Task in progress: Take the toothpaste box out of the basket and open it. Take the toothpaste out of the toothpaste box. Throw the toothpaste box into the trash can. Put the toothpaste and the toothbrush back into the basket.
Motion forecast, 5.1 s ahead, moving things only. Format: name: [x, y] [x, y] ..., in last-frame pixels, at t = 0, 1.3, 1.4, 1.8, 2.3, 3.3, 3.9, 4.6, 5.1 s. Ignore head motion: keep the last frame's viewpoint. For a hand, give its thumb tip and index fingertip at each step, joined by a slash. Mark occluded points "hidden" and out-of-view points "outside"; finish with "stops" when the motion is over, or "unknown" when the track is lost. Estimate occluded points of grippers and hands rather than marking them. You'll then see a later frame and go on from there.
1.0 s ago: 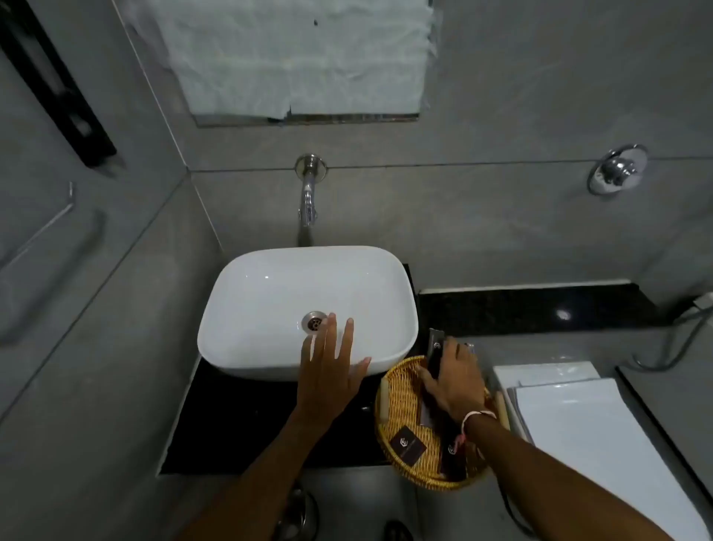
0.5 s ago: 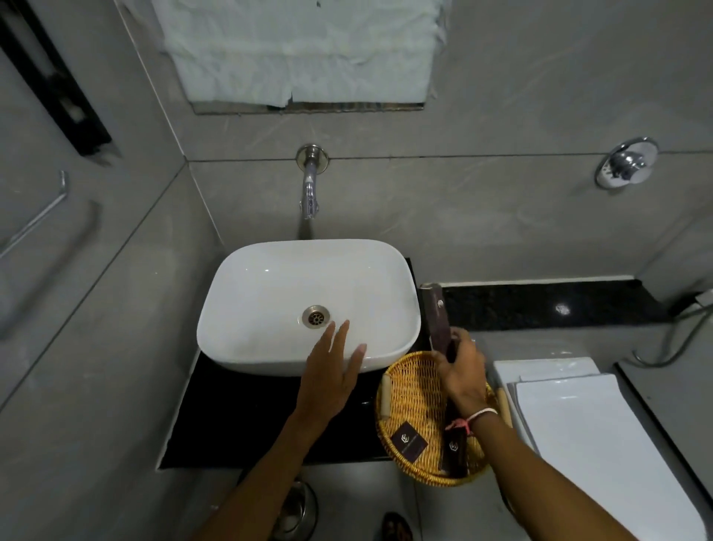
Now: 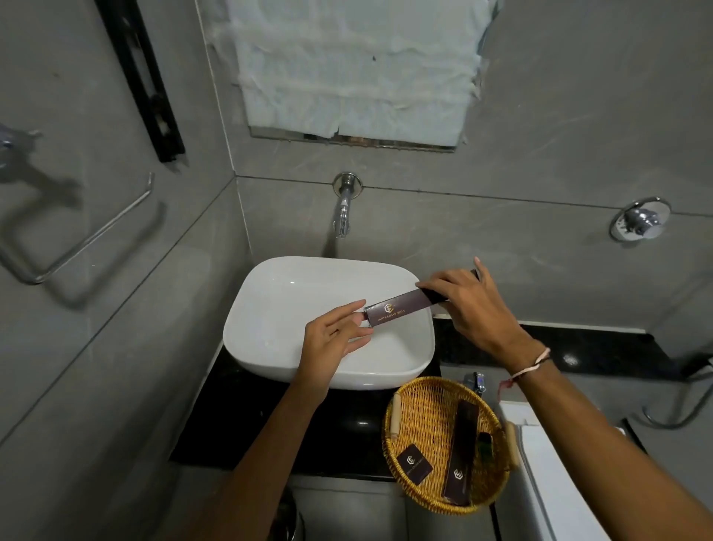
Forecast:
long dark brown toothpaste box: [410, 301] [373, 269] [369, 267] [330, 298] [227, 429] [248, 539] [248, 539] hidden hidden
small red and blue toothpaste tube: hidden [332, 339] [329, 343] [263, 386] outside outside [147, 530] [381, 403] [407, 402]
white toothbrush: hidden hidden hidden [278, 352] [187, 513] outside [251, 477] [450, 405] [445, 405]
left hand: [357, 316]/[362, 300] [317, 315]/[341, 315] [315, 320]/[340, 317] [263, 374]/[268, 363] outside outside [165, 515]/[167, 503] [378, 404]/[380, 395] [412, 406]/[403, 395]
right hand: [447, 305]/[422, 282] [414, 255]/[374, 249] [410, 252]/[371, 248] [380, 288]/[350, 276] [235, 480]/[239, 452] outside [276, 491]/[280, 518] [440, 435]/[438, 442] [452, 428]/[455, 434]

